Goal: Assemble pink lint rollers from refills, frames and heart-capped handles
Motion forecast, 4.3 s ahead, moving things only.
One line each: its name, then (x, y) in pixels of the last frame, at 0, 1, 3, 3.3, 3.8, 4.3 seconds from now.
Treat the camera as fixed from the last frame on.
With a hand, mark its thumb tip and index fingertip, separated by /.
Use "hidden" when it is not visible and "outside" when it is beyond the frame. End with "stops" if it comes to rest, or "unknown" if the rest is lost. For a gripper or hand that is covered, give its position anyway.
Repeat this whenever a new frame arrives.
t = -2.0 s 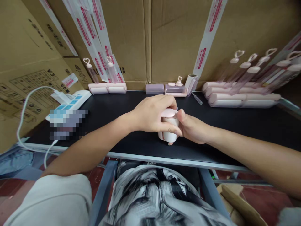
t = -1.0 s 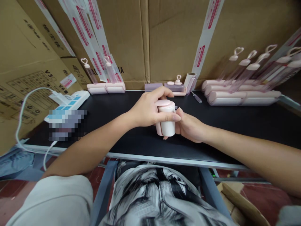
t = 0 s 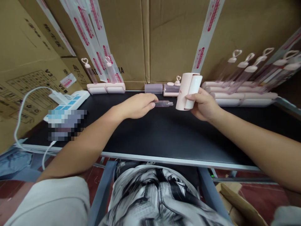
pink lint roller head with white refill: (189, 92) (185, 98) (138, 88) (145, 95) (152, 105) (157, 109)
translucent purple handle with heart cap: (162, 104) (163, 101) (126, 94) (133, 98) (140, 106) (145, 110)
translucent purple roller cover: (153, 89) (153, 89) hidden (162, 92) (164, 102) (160, 107)
left hand: (155, 104)/(157, 104) (160, 105)/(157, 103) (135, 100)/(134, 97) (141, 104)/(141, 104) (146, 111)/(145, 111) (152, 115)/(149, 116)
right hand: (183, 97)/(181, 90) (176, 104)/(176, 92) (141, 91)/(144, 84) (161, 88)/(163, 85) (159, 98)/(162, 95) (155, 105)/(158, 99)

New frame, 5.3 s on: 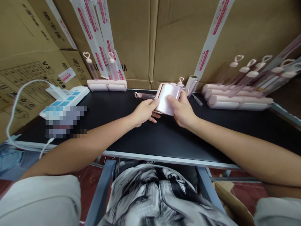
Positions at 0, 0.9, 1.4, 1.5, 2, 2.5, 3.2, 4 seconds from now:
pink lint roller head with white refill: (165, 99) (163, 106) (175, 113) (191, 115) (251, 111) hidden hidden hidden
translucent purple handle with heart cap: (147, 96) (173, 87) (188, 94) (211, 97) (297, 96) (294, 95) (288, 94) (288, 94)
translucent purple roller cover: (170, 99) (163, 108) (174, 117) (190, 119) (249, 114) hidden hidden hidden
translucent purple handle tube: (192, 89) (192, 89) (192, 89) (192, 89) (192, 89) (192, 89) (193, 88) (160, 107)
left hand: (161, 98)/(160, 106) (158, 115)/(158, 95) (166, 121)/(161, 100) (163, 119)/(160, 105) (162, 119)/(161, 112) (162, 119)/(160, 114) (161, 117)/(160, 111) (168, 112)/(159, 104)
right hand: (166, 95)/(172, 90) (167, 99)/(169, 99) (177, 106)/(179, 103) (195, 108)/(199, 104) (263, 106)/(275, 100) unknown

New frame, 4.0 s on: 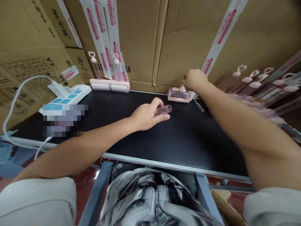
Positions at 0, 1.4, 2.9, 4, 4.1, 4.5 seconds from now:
translucent purple handle tube: (162, 110) (162, 119) (157, 115) (154, 120) stops
pink heart-shaped handle cap: (183, 87) (172, 119) hidden hidden hidden hidden
white lint refill roll: (192, 94) (192, 94) (193, 90) (160, 102) (160, 101) (157, 100)
left hand: (171, 116)/(161, 108) (164, 124)/(162, 120) (158, 121)/(157, 115) (164, 110)/(163, 97) (161, 109)/(162, 97) (158, 108)/(158, 95)
right hand: (181, 82)/(183, 80) (171, 120)/(169, 121) (197, 85)/(196, 83) (178, 87)/(179, 87) (182, 89)/(183, 89) (179, 86)/(183, 87)

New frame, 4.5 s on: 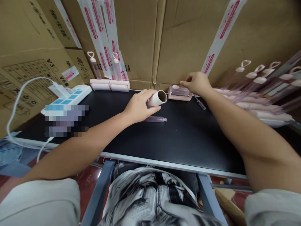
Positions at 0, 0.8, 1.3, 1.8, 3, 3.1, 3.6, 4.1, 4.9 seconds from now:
white lint refill roll: (157, 99) (154, 98) (151, 98) (141, 91) (149, 101) (149, 101) (145, 89) (146, 92) (151, 95)
round pink end plug: (175, 87) hidden hidden (172, 77) (148, 103) (148, 103) (148, 101) (148, 105) (153, 109)
pink roller frame: (180, 98) (180, 98) (180, 98) (180, 98) (180, 98) (180, 98) (180, 98) (173, 99) (167, 99)
left hand: (158, 107)/(158, 94) (161, 105)/(157, 84) (158, 94)/(149, 86) (140, 74)/(143, 86) (151, 82)/(156, 97) (151, 81)/(156, 96) (144, 81)/(144, 78) (148, 86)/(145, 81) (152, 87)/(148, 82)
right hand: (180, 84)/(184, 85) (165, 87)/(163, 86) (174, 86)/(175, 85) (170, 82)/(169, 75) (152, 112)/(141, 106) (152, 112)/(141, 106) (159, 101)/(152, 98) (174, 99)/(172, 94) (168, 92)/(167, 85)

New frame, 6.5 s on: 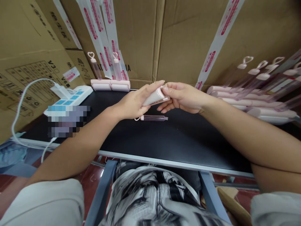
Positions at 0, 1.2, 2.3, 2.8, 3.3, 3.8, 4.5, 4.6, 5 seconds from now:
translucent purple handle tube: (155, 118) (155, 118) (155, 118) (155, 118) (155, 118) (155, 118) (152, 91) stops
white lint refill roll: (153, 97) (153, 100) (154, 102) (149, 91) (149, 97) (163, 90) (167, 69) stops
pink roller frame: (160, 100) (161, 99) (160, 101) (154, 90) (155, 93) (170, 95) (163, 78) stops
left hand: (151, 109)/(162, 86) (160, 109)/(156, 97) (155, 109)/(153, 97) (156, 92)/(151, 89) (151, 78)/(157, 92) (150, 83)/(151, 90) (159, 95)/(151, 93) stops
right hand: (157, 86)/(161, 95) (152, 104)/(164, 101) (151, 109)/(162, 101) (155, 104)/(158, 89) (154, 106)/(153, 87) (163, 91)/(170, 77) (171, 74)/(167, 76) (169, 75)/(165, 78) (168, 78)/(167, 78)

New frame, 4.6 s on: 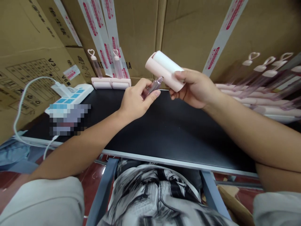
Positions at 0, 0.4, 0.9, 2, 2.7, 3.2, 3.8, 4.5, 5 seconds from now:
translucent purple handle tube: (152, 88) (151, 89) (154, 88) (148, 100) (148, 97) (151, 98) (151, 98) (152, 99) (153, 100)
white lint refill roll: (168, 65) (169, 65) (170, 65) (167, 74) (166, 79) (165, 86) (166, 87) (166, 88) (168, 89)
pink roller frame: (164, 75) (163, 76) (163, 76) (159, 83) (158, 86) (158, 91) (159, 92) (159, 93) (160, 95)
translucent purple roller cover: hidden hidden hidden hidden (181, 88) (178, 79) (177, 80) (172, 84) (170, 88)
left hand: (160, 92)/(153, 90) (160, 91)/(152, 91) (161, 84)/(156, 96) (158, 83)/(155, 99) (161, 96)/(152, 98) (159, 99)/(152, 102) (159, 99)/(153, 103) (159, 100)/(154, 105) (160, 101)/(155, 106)
right hand: (172, 72)/(167, 75) (170, 75)/(168, 75) (169, 81)/(168, 73) (163, 90)/(161, 77) (178, 93)/(179, 84) (174, 79)/(172, 69) (172, 80)/(171, 71) (168, 82)/(167, 76) (163, 83)/(164, 80)

